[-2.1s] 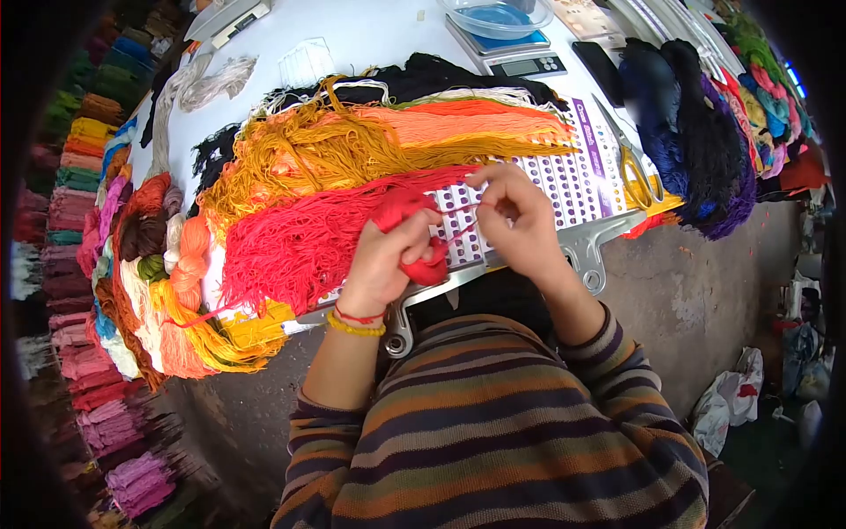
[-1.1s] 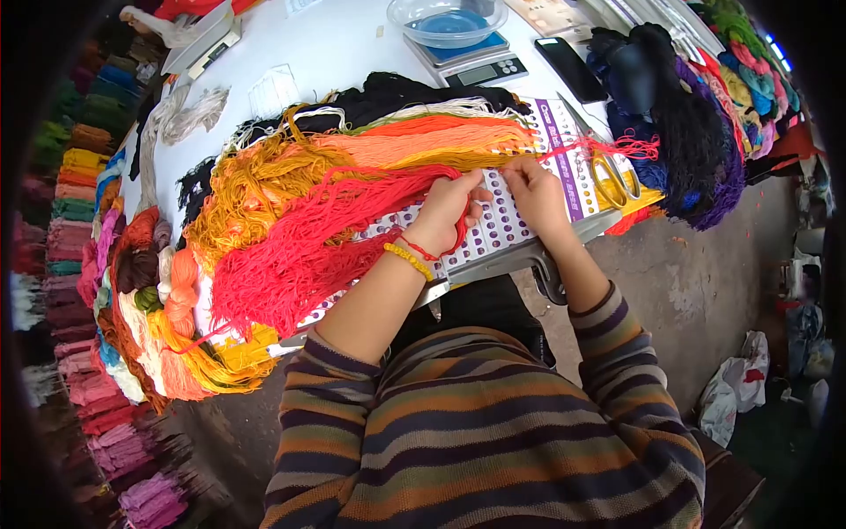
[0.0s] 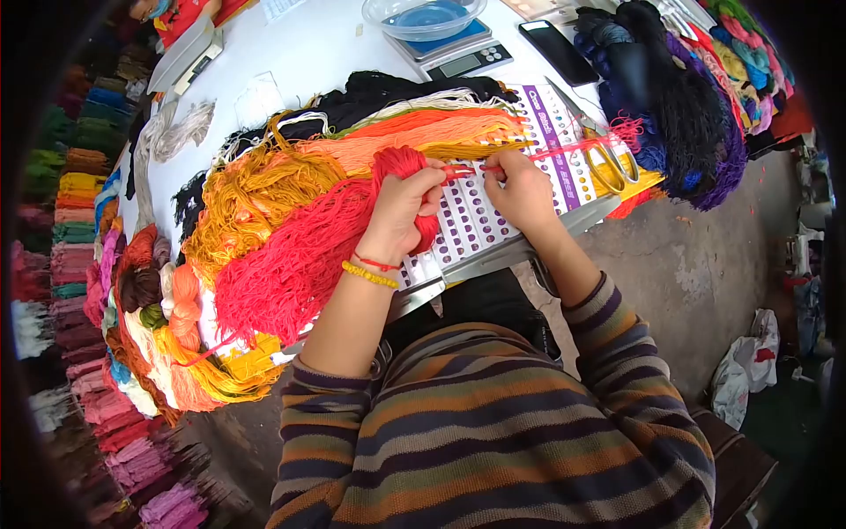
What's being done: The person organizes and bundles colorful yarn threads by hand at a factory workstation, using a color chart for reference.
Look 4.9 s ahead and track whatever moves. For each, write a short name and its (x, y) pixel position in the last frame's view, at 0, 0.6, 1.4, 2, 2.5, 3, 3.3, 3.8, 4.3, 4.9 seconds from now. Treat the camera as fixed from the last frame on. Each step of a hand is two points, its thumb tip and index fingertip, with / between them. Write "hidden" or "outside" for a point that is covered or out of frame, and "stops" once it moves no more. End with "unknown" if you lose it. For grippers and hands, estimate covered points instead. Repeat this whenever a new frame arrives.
red yarn skein: (399, 172) (390, 196) (365, 264) (358, 269) (356, 269) (356, 266) (356, 265) (354, 257) (224, 269) (440, 178)
red yarn strand: (562, 149) (484, 165) hidden hidden hidden hidden hidden hidden hidden hidden
red yarn strand: hidden hidden hidden hidden hidden hidden (405, 248) (417, 222) (665, 139) (598, 148)
left hand: (440, 171)/(445, 169) (383, 173)/(395, 186) (362, 241)/(405, 228) (382, 260)/(397, 251) (387, 264)/(397, 259) (387, 261)/(396, 257) (374, 259)/(383, 254) (306, 233)/(310, 240) (188, 228)/(191, 231) (487, 163)/(496, 173)
right hand: (492, 173)/(495, 166) (480, 184)/(483, 154) (411, 251)/(407, 251) (412, 259)/(406, 267) (409, 262)/(402, 263) (403, 262)/(398, 261) (413, 251)/(409, 252) (471, 182)/(463, 183) (721, 125)/(715, 118) (511, 158)/(512, 152)

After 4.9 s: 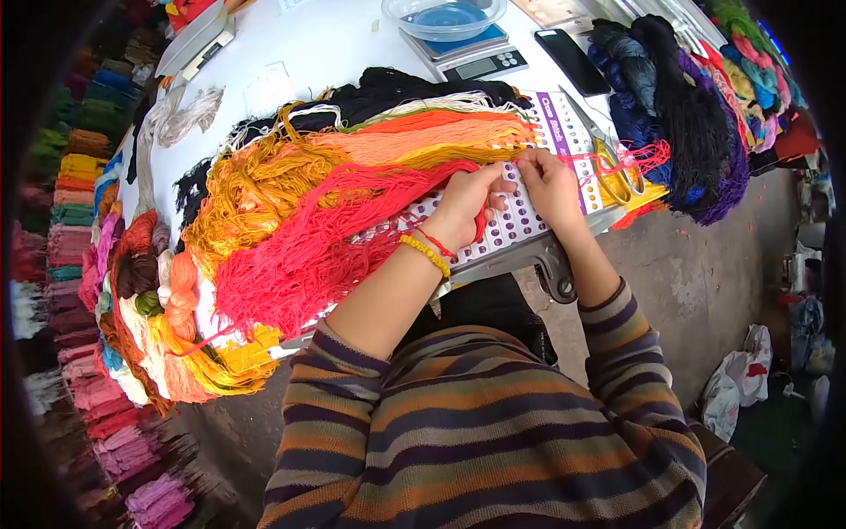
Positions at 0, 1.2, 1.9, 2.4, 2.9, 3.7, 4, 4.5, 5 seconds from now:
red yarn skein: (452, 179) (448, 168) (426, 201) (247, 258) (393, 269) (370, 266) stops
red yarn strand: (608, 159) (585, 160) (526, 166) hidden hidden hidden hidden hidden hidden
left hand: (500, 167)/(507, 177) (486, 162)/(490, 163) (430, 160)/(442, 169) (230, 219)/(263, 222) (379, 243)/(429, 232) (392, 255)/(413, 249) (392, 254)/(412, 248) (404, 267)/(407, 244) (401, 265)/(405, 241)
right hand: (523, 164)/(524, 158) (516, 174)/(519, 166) (505, 183)/(511, 165) (481, 195)/(485, 183) (429, 267)/(421, 263) (418, 277)/(416, 280) (418, 274)/(414, 273) stops

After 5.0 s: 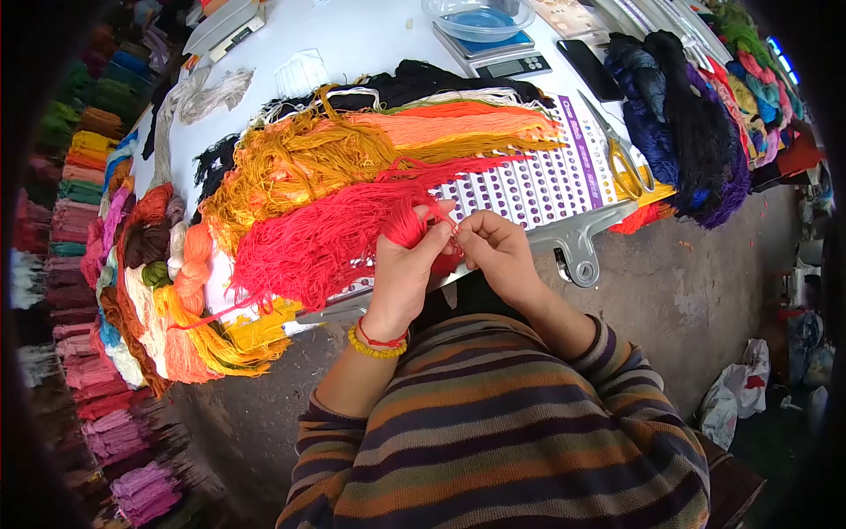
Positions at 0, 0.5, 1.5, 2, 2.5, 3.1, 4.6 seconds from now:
red yarn skein: (412, 225) (412, 225) (407, 222) (277, 200) (502, 158) (509, 138) (491, 166)
red yarn strand: hidden (452, 227) (498, 197) (688, 152) (646, 155) (642, 150) (603, 154)
left hand: (446, 226)/(450, 204) (442, 223)/(450, 206) (344, 185)/(360, 199) (258, 153)/(255, 162) (537, 146)/(543, 158) (550, 156)/(550, 152) (506, 136)/(522, 146)
right hand: (461, 233)/(457, 238) (458, 242)/(454, 240) (538, 172)/(537, 178) (743, 145)/(738, 141) (563, 156)/(560, 154) (557, 155)/(559, 152) (546, 167)/(551, 150)

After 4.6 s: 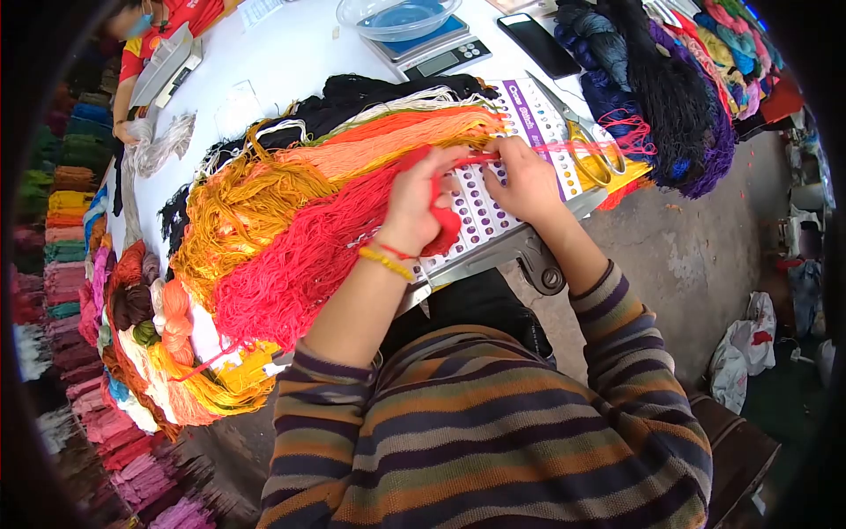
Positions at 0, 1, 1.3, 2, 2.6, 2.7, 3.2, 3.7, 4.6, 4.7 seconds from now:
red yarn skein: (426, 185) (369, 270) (351, 272) (341, 279) (343, 280) (340, 280) (223, 270) (406, 168) (469, 145) (471, 146)
red yarn strand: hidden hidden hidden (389, 275) (389, 270) (396, 269) (546, 151) (629, 122) stops
left hand: (437, 148)/(457, 156) (362, 253)/(407, 236) (363, 265)/(388, 257) (370, 274)/(372, 251) (367, 275)/(373, 253) (357, 278)/(370, 261) (179, 260)/(181, 268) (455, 153)/(456, 177) (509, 158)/(511, 160) (508, 159)/(508, 163)
right hand: (491, 171)/(493, 152) (401, 279)/(396, 276) (397, 281)/(392, 280) (398, 282)/(395, 284) (401, 281)/(404, 282) (414, 265)/(413, 266) (673, 113)/(672, 114) (535, 139)/(533, 134) (519, 151)/(520, 149) (520, 152)/(522, 150)

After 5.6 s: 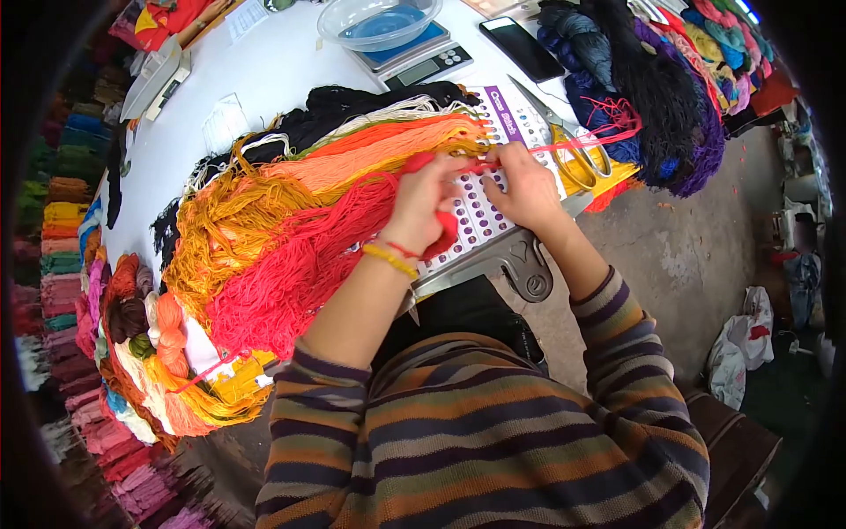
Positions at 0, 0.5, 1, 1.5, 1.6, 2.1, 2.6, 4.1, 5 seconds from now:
red yarn skein: (423, 185) (211, 283) (332, 301) (336, 303) (338, 308) (329, 307) (317, 304) (394, 170) (467, 146)
red yarn strand: hidden hidden hidden hidden hidden hidden (356, 293) (622, 137) (618, 136)
left hand: (442, 154)/(460, 165) (165, 259)/(193, 255) (330, 287)/(379, 258) (337, 293)/(380, 268) (330, 291)/(375, 270) (317, 289)/(358, 278) (354, 310)/(344, 265) (444, 155)/(450, 166) (506, 158)/(508, 159)
right hand: (491, 178)/(495, 159) (478, 178)/(481, 158) (371, 305)/(368, 300) (373, 308)/(367, 307) (375, 303)/(369, 302) (368, 310)/(362, 305) (371, 308)/(369, 310) (533, 144)/(529, 141) (514, 152)/(516, 151)

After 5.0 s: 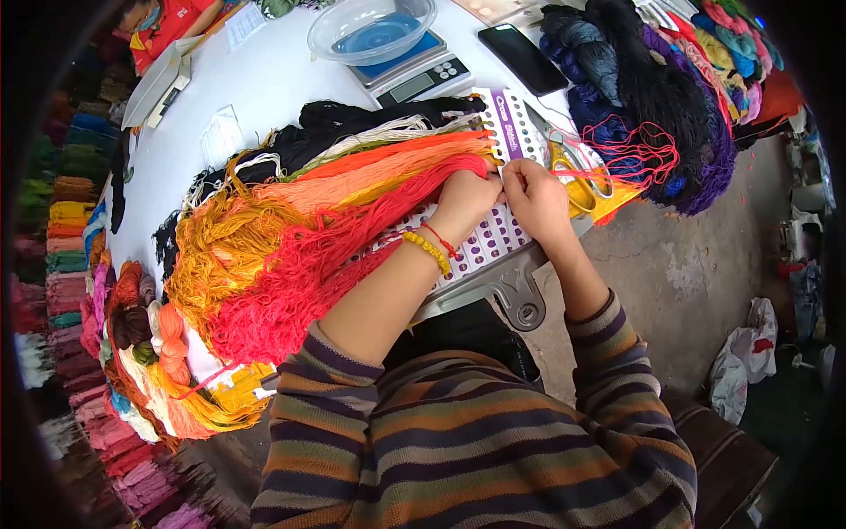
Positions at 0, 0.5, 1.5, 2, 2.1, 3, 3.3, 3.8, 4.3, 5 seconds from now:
red yarn skein: (460, 168) (465, 169) (447, 188) (290, 230) (233, 253) (182, 510) (227, 512) (249, 470) (253, 461) (237, 470)
red yarn strand: (621, 159) (621, 163) (598, 164) hidden hidden hidden hidden hidden hidden hidden
bunch of loose red threads: (284, 294) (284, 294) (284, 294) (284, 294) (284, 294) (258, 294) (234, 317) (225, 284) (191, 336) (191, 336)
bunch of mustard yellow threads: (225, 245) (225, 245) (225, 245) (225, 245) (225, 245) (225, 245) (180, 313) (177, 315) (164, 405) (164, 405)
left hand: (501, 182)/(503, 182) (494, 180)/(491, 189) (486, 172)/(501, 180) (252, 212)/(245, 228) (182, 248)/(180, 256) unknown
right hand: (509, 176)/(512, 174) (509, 182)/(513, 174) (510, 181)/(512, 178) (497, 194)/(499, 172) (497, 194)/(500, 172) (270, 335)/(250, 315) (164, 304)/(153, 292) (168, 293)/(159, 277) (204, 371)/(193, 355) (276, 489)/(278, 484)

